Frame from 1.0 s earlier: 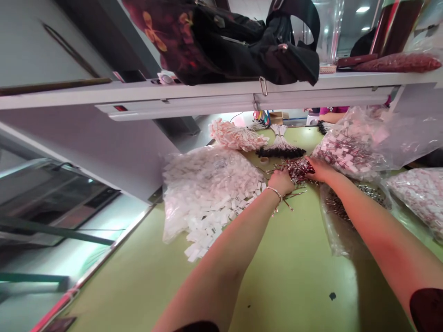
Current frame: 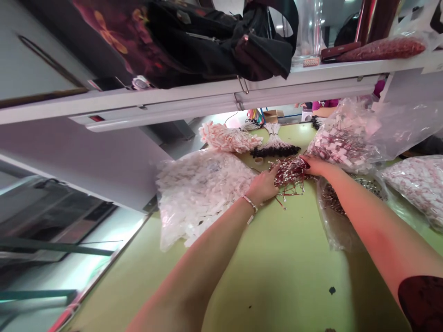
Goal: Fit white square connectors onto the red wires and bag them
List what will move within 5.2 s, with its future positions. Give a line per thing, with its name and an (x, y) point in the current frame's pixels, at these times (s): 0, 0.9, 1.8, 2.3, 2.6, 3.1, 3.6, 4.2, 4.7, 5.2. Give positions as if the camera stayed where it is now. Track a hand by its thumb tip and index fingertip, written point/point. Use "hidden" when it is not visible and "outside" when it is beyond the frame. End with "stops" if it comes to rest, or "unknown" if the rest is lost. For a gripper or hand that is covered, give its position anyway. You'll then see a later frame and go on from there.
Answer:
pile of red wires: (289, 173) (296, 178) (297, 173) (286, 187) stops
red wire with metal terminals: hidden hidden hidden hidden hidden (306, 219) (300, 216) (290, 209) (298, 213) (305, 216)
small dark metal component: hidden hidden hidden hidden hidden (339, 201) (327, 201) (304, 216) (307, 215) (311, 214)
left hand: (276, 188)/(279, 166) (293, 199)/(308, 184) (292, 200)/(300, 177) (268, 188)/(273, 176) (307, 217)/(312, 197) (307, 223)/(307, 231) (305, 220)/(304, 232) (296, 211)/(293, 214) (304, 229)/(315, 216) (302, 217)/(305, 227)
right hand: (303, 172)/(299, 155) (306, 173)/(299, 156) (322, 182)/(320, 183) (323, 182)/(325, 182) (333, 195)/(335, 199) (327, 204)/(323, 205) (325, 204)/(324, 206) (309, 226)/(309, 230) (309, 241)/(308, 245) (313, 216)/(312, 218)

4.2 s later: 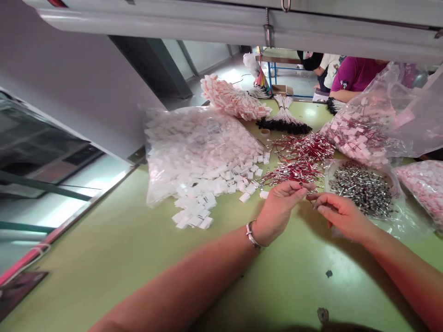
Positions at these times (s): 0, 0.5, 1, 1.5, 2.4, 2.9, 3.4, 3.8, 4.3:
red wire with metal terminals: (303, 188) (309, 194) (313, 199) (316, 217) (306, 220) (306, 218) (302, 207) (308, 211) (306, 211)
small dark metal component: (313, 198) (316, 198) (319, 198) (320, 217) (310, 220) (310, 220) (321, 199) (314, 209) (310, 211)
left hand: (310, 191)/(305, 194) (310, 212)/(324, 201) (310, 199)/(311, 210) (313, 218)/(311, 224) (308, 218)/(307, 226) (300, 219)/(300, 223) (303, 208)/(303, 215) (306, 214)/(307, 218) (307, 215)/(306, 219)
right hand: (318, 210)/(316, 213) (313, 224)/(311, 229) (322, 201)/(319, 203) (322, 217)/(329, 224) (314, 220)/(315, 227) (312, 221)/(318, 226) (323, 206)/(317, 206) (315, 209)/(316, 210) (312, 211)/(314, 212)

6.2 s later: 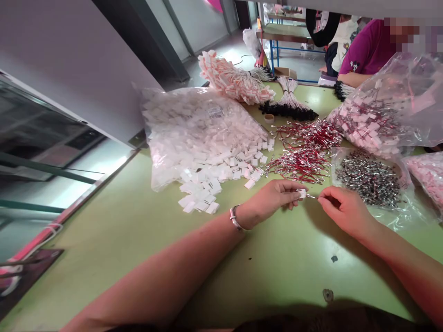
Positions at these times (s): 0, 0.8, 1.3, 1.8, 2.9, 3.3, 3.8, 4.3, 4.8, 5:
red wire with metal terminals: (314, 196) (313, 201) (313, 211) (314, 209) (322, 255) stops
white square connector: (301, 194) (303, 197) (304, 203) (306, 210) (305, 251) stops
red wire with metal terminals: hidden hidden hidden hidden hidden (318, 206) (324, 198) (316, 199) (307, 200) (307, 200)
left hand: (304, 196)/(309, 193) (305, 199)/(307, 196) (307, 206)/(311, 206) (309, 213)/(312, 213) (274, 163)/(278, 167) (294, 180)/(295, 186) (322, 209)/(314, 204) (313, 197)/(312, 195) (305, 182)/(308, 182) (292, 170)/(295, 175)
right hand: (320, 200)/(320, 205) (318, 204)/(323, 216) (318, 214)/(321, 222) (312, 213)/(319, 224) (316, 165)/(311, 164) (336, 184)/(323, 181) (349, 184)/(350, 183) (357, 185)/(353, 184) (350, 182)/(346, 183) (324, 201)/(321, 203)

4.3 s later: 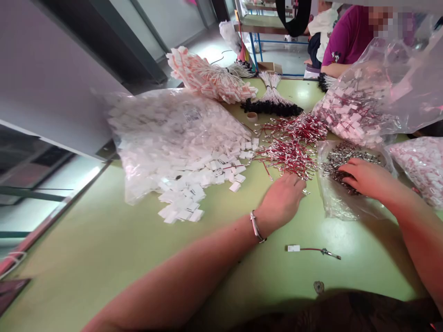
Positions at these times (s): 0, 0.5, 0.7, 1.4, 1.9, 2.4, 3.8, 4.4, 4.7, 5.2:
red wire with metal terminals: (303, 195) (295, 197) (295, 197) (295, 197) (295, 197) (302, 189) (299, 207) stops
red wire with metal terminals: hidden hidden hidden hidden hidden hidden (306, 192) (296, 181) (304, 186) (305, 202)
left hand: (301, 193)/(300, 192) (291, 179)/(295, 178) (275, 169)/(280, 173) (290, 176)/(295, 180) (289, 174)/(292, 162) (297, 187)/(297, 196) (300, 193)/(298, 198) (295, 181)/(292, 184) (302, 188)/(303, 195) (301, 203)/(304, 205)
right hand: (344, 177)/(341, 176) (336, 174)/(332, 176) (311, 196)/(309, 199) (315, 186)/(314, 188) (308, 195)/(307, 198) (312, 188)/(308, 190) (316, 189)/(316, 195) (317, 181)/(313, 183) (310, 188)/(303, 190) (309, 203)/(314, 212)

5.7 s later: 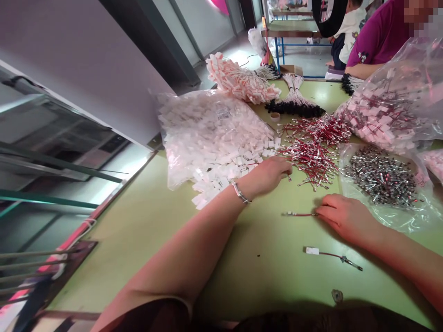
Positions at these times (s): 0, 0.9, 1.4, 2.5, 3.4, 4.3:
red wire with metal terminals: (311, 214) (304, 224) stops
red wire with metal terminals: hidden (284, 169) (287, 154) (324, 189) (322, 195) (321, 200)
left hand: (287, 174)/(290, 179) (275, 168)/(274, 174) (284, 161)/(287, 163) (324, 193)/(320, 203) (318, 195)/(316, 202) (315, 199)/(314, 202)
right hand: (321, 215)/(319, 216) (362, 174)/(362, 177) (364, 175)/(363, 179) (331, 191)/(326, 193) (331, 197)/(325, 202) (325, 203)/(327, 213)

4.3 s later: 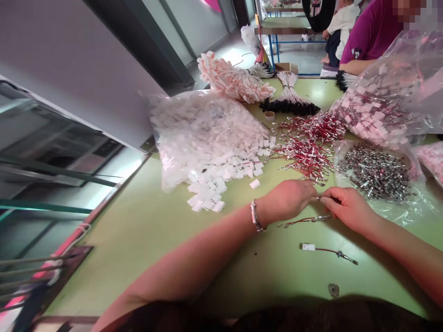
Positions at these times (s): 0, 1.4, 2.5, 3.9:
red wire with metal terminals: (317, 197) (296, 221) stops
red wire with metal terminals: hidden (320, 183) (304, 218) (302, 218)
left hand: (311, 196)/(310, 199) (315, 187)/(316, 194) (316, 179)/(311, 180) (299, 165)/(304, 166)
right hand: (321, 200)/(323, 210) (328, 185)/(325, 188) (321, 202)/(330, 213) (334, 181)/(326, 179)

